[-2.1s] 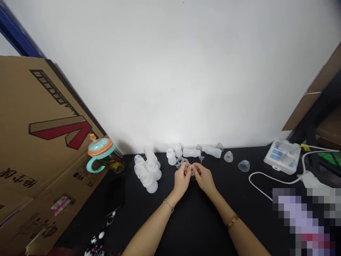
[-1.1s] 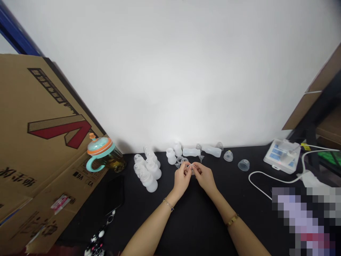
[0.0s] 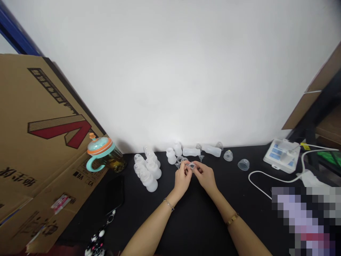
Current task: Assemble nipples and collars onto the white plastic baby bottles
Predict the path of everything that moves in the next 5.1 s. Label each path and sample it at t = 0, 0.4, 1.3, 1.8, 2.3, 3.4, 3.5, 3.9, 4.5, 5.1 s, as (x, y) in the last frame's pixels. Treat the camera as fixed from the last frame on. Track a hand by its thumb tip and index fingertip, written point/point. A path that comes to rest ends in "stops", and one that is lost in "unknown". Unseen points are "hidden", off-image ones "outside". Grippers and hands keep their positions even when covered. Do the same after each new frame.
right hand: (193, 165)/(190, 167) (194, 165)/(191, 165) (194, 168)/(191, 162) (194, 166)/(190, 161) (194, 166)/(190, 164) (193, 166)/(189, 163) (193, 166)/(189, 163) (193, 166)/(190, 164) (193, 166)/(189, 164) (193, 165)/(191, 159)

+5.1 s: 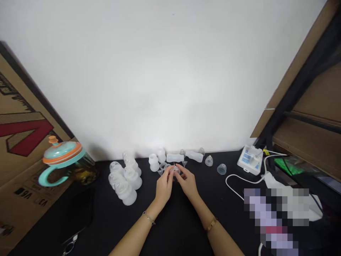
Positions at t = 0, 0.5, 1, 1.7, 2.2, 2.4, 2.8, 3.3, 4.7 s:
clear collar with silicone nipple: (175, 170) (175, 168) (177, 170) (190, 168) (189, 168) (184, 170) (181, 175) stops
white plastic baby bottle: (154, 163) (154, 163) (154, 163) (153, 163) (153, 161) (153, 162) (153, 159) (163, 164) (169, 164)
left hand: (172, 172)/(174, 166) (173, 171)/(174, 165) (174, 175)/(177, 167) (158, 164)/(160, 161) (162, 166)/(162, 162) (163, 167)/(161, 161) (164, 166)/(161, 157) (168, 171)/(171, 163) (173, 174)/(176, 166)
right hand: (176, 172)/(175, 165) (178, 169)/(177, 163) (176, 172)/(177, 167) (188, 167)/(190, 165) (186, 168)/(187, 165) (182, 171)/(183, 167) (180, 176)/(179, 172) (180, 176)/(179, 171) (183, 174)/(180, 169)

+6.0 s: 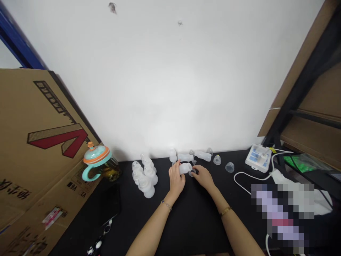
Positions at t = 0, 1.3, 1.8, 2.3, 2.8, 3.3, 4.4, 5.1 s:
clear collar with silicone nipple: (192, 172) (190, 172) (193, 171) (199, 163) (198, 164) (196, 166) (194, 164) (194, 164)
left hand: (180, 174)/(180, 161) (184, 171)/(182, 163) (182, 172)/(183, 164) (182, 169)/(182, 165) (180, 173)/(182, 164) (180, 174)/(183, 165) (187, 175)/(186, 165) (189, 175)/(186, 166)
right hand: (193, 173)/(191, 169) (189, 173)/(189, 170) (193, 171)/(191, 168) (203, 161)/(201, 162) (201, 164)/(201, 161) (198, 162)/(197, 162) stops

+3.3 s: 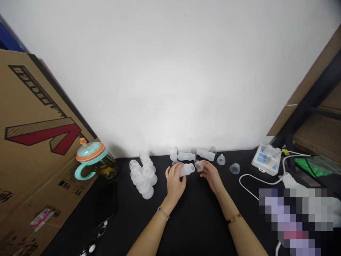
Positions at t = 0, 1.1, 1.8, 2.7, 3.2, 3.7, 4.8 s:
left hand: (182, 174)/(184, 165) (189, 176)/(188, 165) stops

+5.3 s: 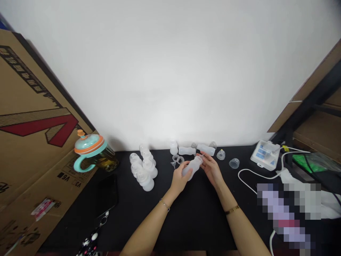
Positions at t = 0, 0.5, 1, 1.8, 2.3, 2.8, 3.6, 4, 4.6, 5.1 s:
left hand: (191, 168)/(191, 163) (191, 166)/(191, 164) (187, 162)/(194, 166) stops

